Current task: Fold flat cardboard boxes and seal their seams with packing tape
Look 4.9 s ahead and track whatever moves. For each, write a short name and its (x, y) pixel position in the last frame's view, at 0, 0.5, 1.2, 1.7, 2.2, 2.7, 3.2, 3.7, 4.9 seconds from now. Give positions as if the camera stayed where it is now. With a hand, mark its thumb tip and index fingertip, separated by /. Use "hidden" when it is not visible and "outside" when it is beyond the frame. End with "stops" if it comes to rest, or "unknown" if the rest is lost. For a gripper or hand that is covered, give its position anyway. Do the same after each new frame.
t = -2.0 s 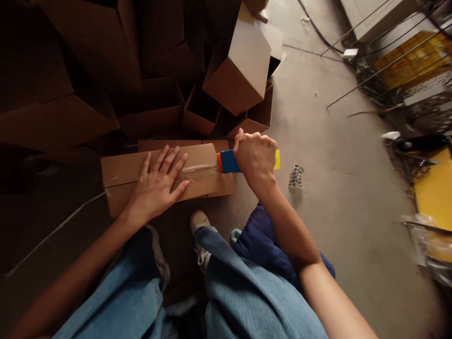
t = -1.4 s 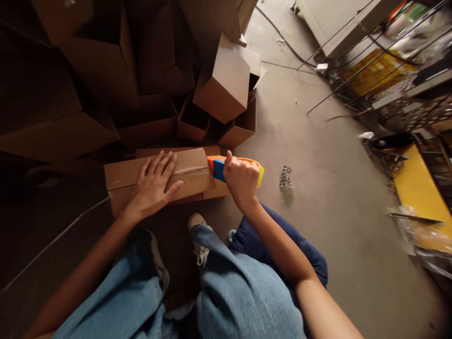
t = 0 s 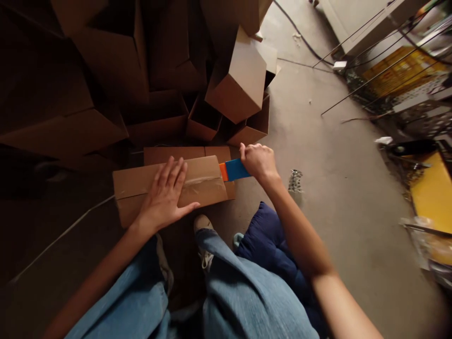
orange and blue tape dispenser: (239, 169) (244, 174) (246, 180) (244, 183) (255, 174) (254, 174) (240, 176) (241, 178) (226, 166)
taped cardboard box: (170, 188) (170, 185) (170, 180) (167, 184) (166, 186) (166, 186) (166, 186) (167, 185) (150, 183)
right hand: (240, 143)/(244, 153) (245, 161)/(245, 173) (229, 182)/(240, 186) (247, 186)/(249, 185) (257, 165)/(265, 176) (253, 184)/(255, 164) (242, 190)/(230, 170) (245, 191)/(232, 168) (229, 181)/(223, 165)

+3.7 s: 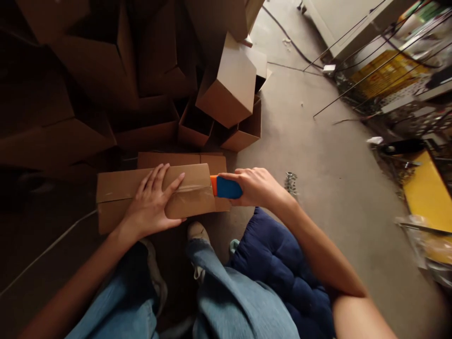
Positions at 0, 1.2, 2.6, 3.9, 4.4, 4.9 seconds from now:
orange and blue tape dispenser: (230, 187) (218, 174) (220, 180) stops
taped cardboard box: (155, 196) (135, 195) (151, 210) (145, 203) (161, 196) (167, 212)
left hand: (182, 214)/(185, 174) (150, 215)/(148, 168) (141, 213)/(79, 187) (73, 205)/(89, 205) (78, 196)/(107, 193) (123, 206)/(128, 199)
right hand: (237, 199)/(224, 176) (222, 188)/(216, 171) (177, 210)/(196, 178) (203, 198)/(201, 180) (229, 189)/(211, 182) (211, 196)/(212, 205)

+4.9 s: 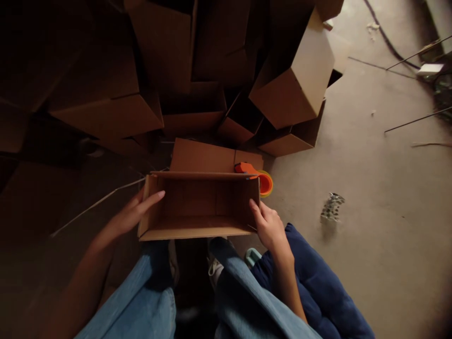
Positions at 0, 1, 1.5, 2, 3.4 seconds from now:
orange and blue tape dispenser: (258, 178) (258, 178) (258, 178) (258, 178) (250, 195)
left hand: (164, 189)/(165, 181) (97, 291)/(72, 255) (106, 308)/(105, 263) (141, 262)/(146, 248) (196, 201)/(192, 178)
right hand: (249, 200)/(245, 209) (254, 235)/(246, 259) unknown

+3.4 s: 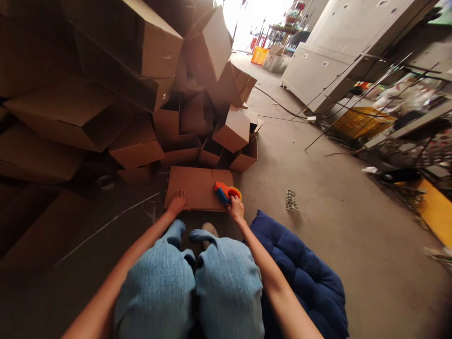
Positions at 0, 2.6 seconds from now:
orange and blue tape dispenser: (227, 194) (302, 257)
left hand: (190, 209)/(186, 193) (172, 203)/(170, 203)

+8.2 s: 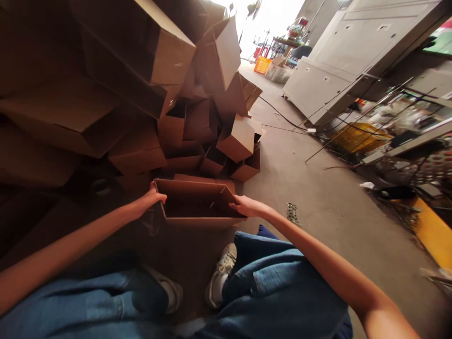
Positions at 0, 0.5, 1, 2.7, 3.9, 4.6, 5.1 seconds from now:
right hand: (230, 206)/(231, 208) (233, 201)/(238, 207) (234, 195)/(237, 203) unknown

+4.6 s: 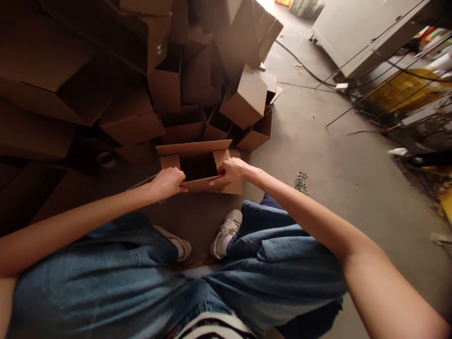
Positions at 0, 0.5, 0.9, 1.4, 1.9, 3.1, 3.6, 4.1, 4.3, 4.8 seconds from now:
left hand: (187, 190)/(179, 186) (182, 188)/(172, 183) (188, 180)/(172, 184) (183, 164)/(174, 175) (180, 161)/(174, 169) (180, 168)/(166, 166) (174, 172)/(155, 180) unknown
right hand: (208, 185)/(221, 180) (203, 181)/(215, 179) (201, 182)/(212, 179) (194, 165)/(201, 171) (190, 159)/(193, 165) (192, 161)/(194, 166) (191, 162)/(192, 167) (181, 172)/(188, 142) (183, 182)/(184, 142) (192, 185)/(180, 154)

